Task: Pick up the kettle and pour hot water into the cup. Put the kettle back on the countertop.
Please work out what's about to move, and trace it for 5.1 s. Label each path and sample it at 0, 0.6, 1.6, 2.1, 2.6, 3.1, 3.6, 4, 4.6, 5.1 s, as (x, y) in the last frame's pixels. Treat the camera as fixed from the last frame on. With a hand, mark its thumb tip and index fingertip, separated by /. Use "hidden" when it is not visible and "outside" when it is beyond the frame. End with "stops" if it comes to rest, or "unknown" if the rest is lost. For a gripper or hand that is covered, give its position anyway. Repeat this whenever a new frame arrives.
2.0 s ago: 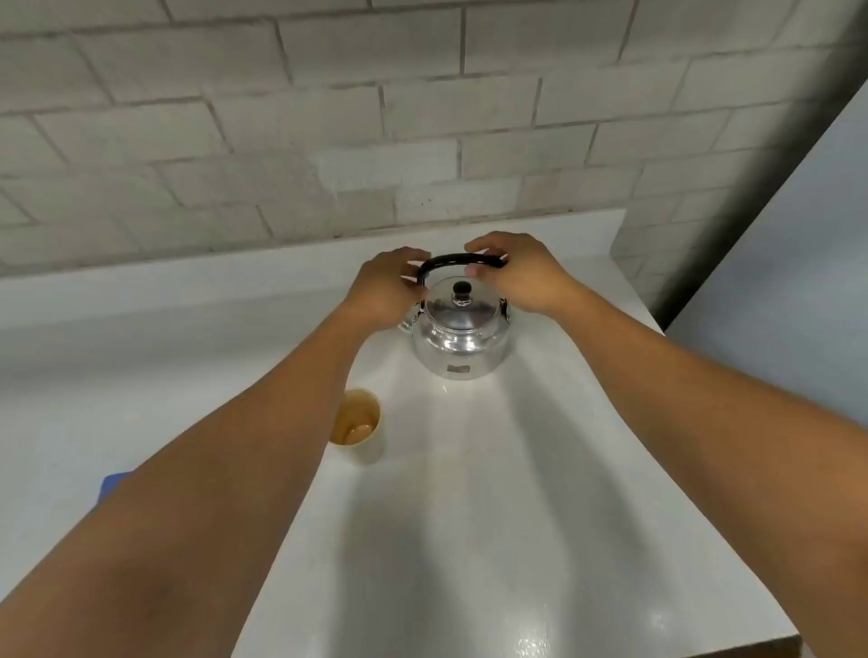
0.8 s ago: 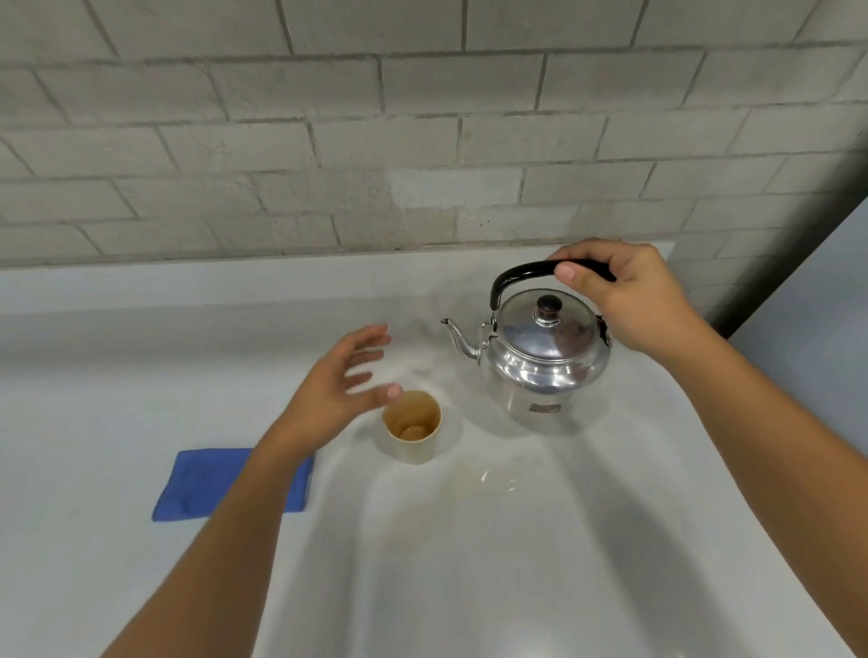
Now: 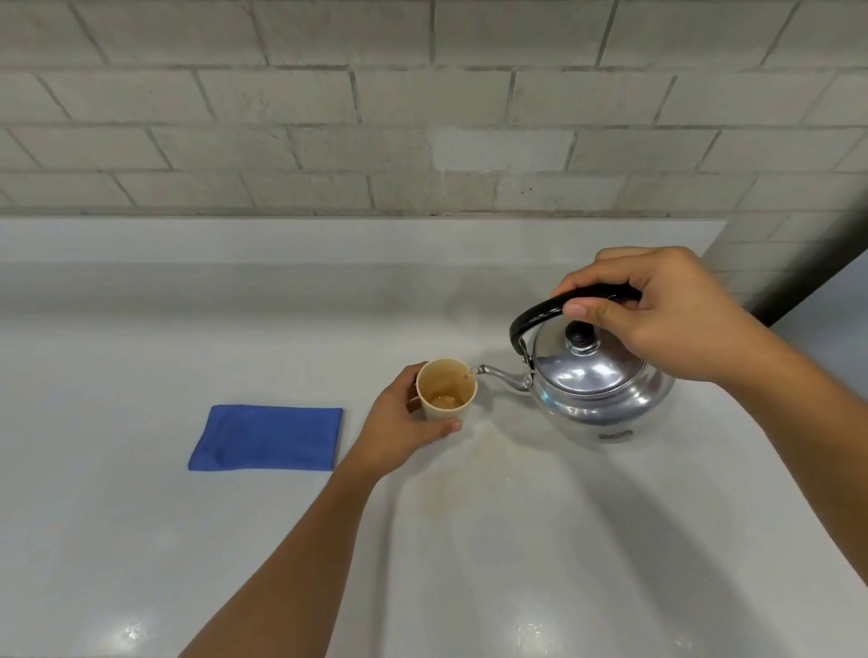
silver kettle with black handle: (597, 374) (605, 371) (616, 361) (620, 359) (618, 357) (597, 377) (595, 382) (588, 343) (559, 327) (557, 325)
left hand: (462, 424)/(439, 368) (463, 425)/(441, 368) (463, 424)/(442, 369) (464, 425)/(442, 369) (462, 426)/(441, 369) (463, 425)/(442, 365) (454, 370)/(421, 298) (553, 292)/(550, 256) (531, 286)/(541, 265) (530, 286)/(539, 266)
right hand: (570, 306)/(555, 298) (558, 311)/(545, 305) (548, 310)/(535, 305) (542, 309)/(533, 305) (542, 306)/(533, 301) (585, 309)/(577, 298) (607, 305)/(604, 293) (608, 267)/(608, 256) (581, 264)/(579, 256) (578, 262)/(574, 257)

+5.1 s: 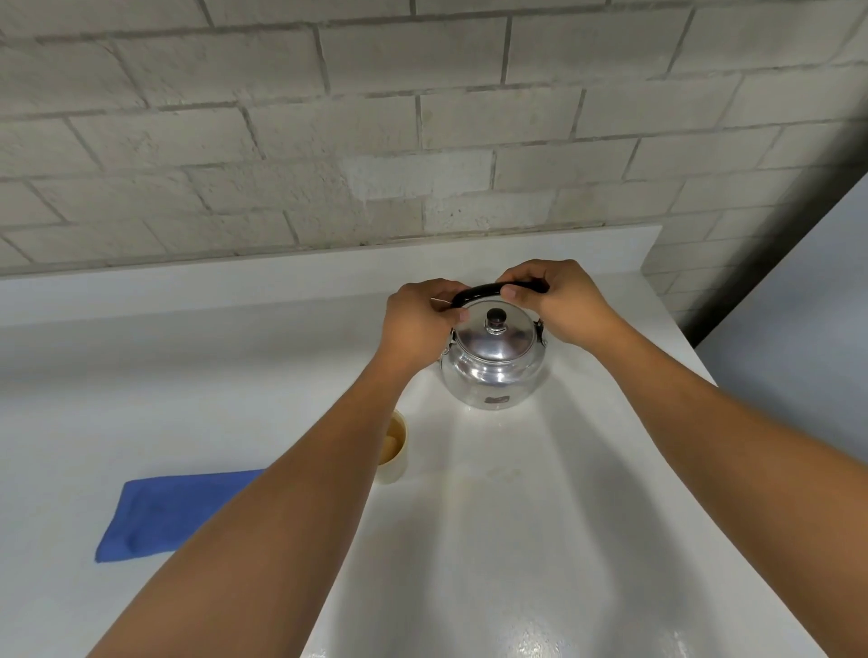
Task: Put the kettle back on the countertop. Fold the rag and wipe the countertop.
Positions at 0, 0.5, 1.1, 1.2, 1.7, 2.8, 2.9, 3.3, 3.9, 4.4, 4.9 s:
blue folded rag: (170, 513) (170, 513) (170, 513) (170, 513) (169, 533) (486, 657) (490, 636) (489, 610) (471, 484) (495, 497) (455, 578)
left hand: (459, 318)/(467, 297) (376, 342)/(379, 314) (174, 477)/(205, 449) (162, 484)/(192, 452) (139, 514)/(157, 505) outside outside/(400, 650) (251, 635)/(259, 566) (250, 629)/(257, 558) (248, 628)/(256, 557) outside/(240, 573)
right hand: (503, 291)/(498, 285) (460, 310)/(451, 290) (224, 464)/(221, 444) (228, 476)/(233, 451) (237, 506)/(251, 497) (557, 562)/(525, 548) (548, 554)/(523, 532) (463, 623)/(523, 573) (477, 509)/(478, 467) (496, 522)/(500, 480) (471, 613)/(464, 558)

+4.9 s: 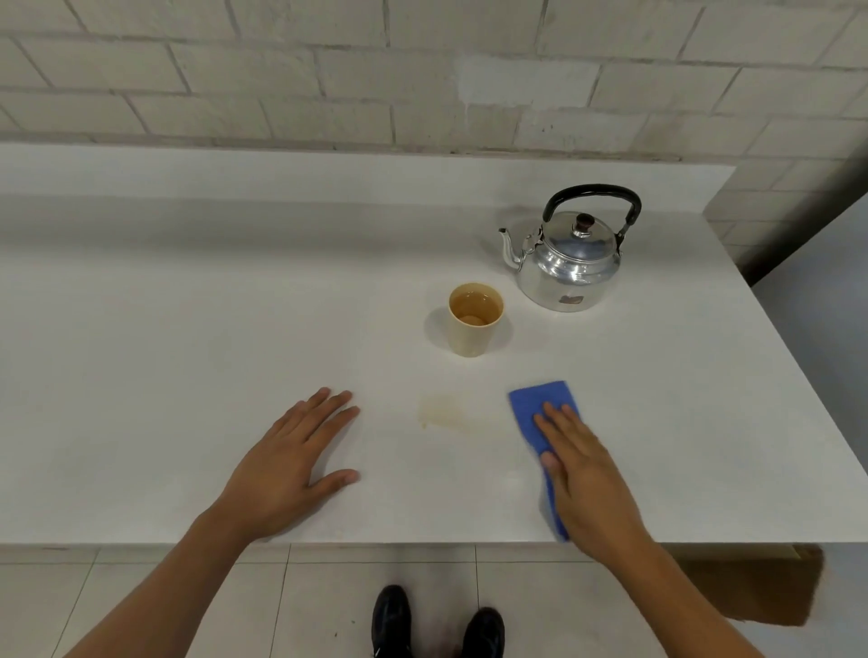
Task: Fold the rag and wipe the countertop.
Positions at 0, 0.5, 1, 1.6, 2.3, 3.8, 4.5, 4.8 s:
blue folded rag: (542, 418) (453, 424) (406, 387) (434, 388) (603, 381) (440, 445) (442, 461) (405, 419)
left hand: (357, 466)/(354, 403) (360, 474)/(351, 401) (362, 477)/(343, 396) (362, 479)/(343, 394) (365, 492)/(343, 393) (381, 407)/(383, 378) (385, 437)/(394, 427) (349, 411)/(349, 395)
right hand: (549, 451)/(540, 415) (459, 467)/(448, 427) (408, 427)/(403, 385) (434, 431)/(429, 392) (604, 411)/(602, 380) (491, 426)/(479, 402) (496, 461)/(496, 462) (460, 409)/(459, 400)

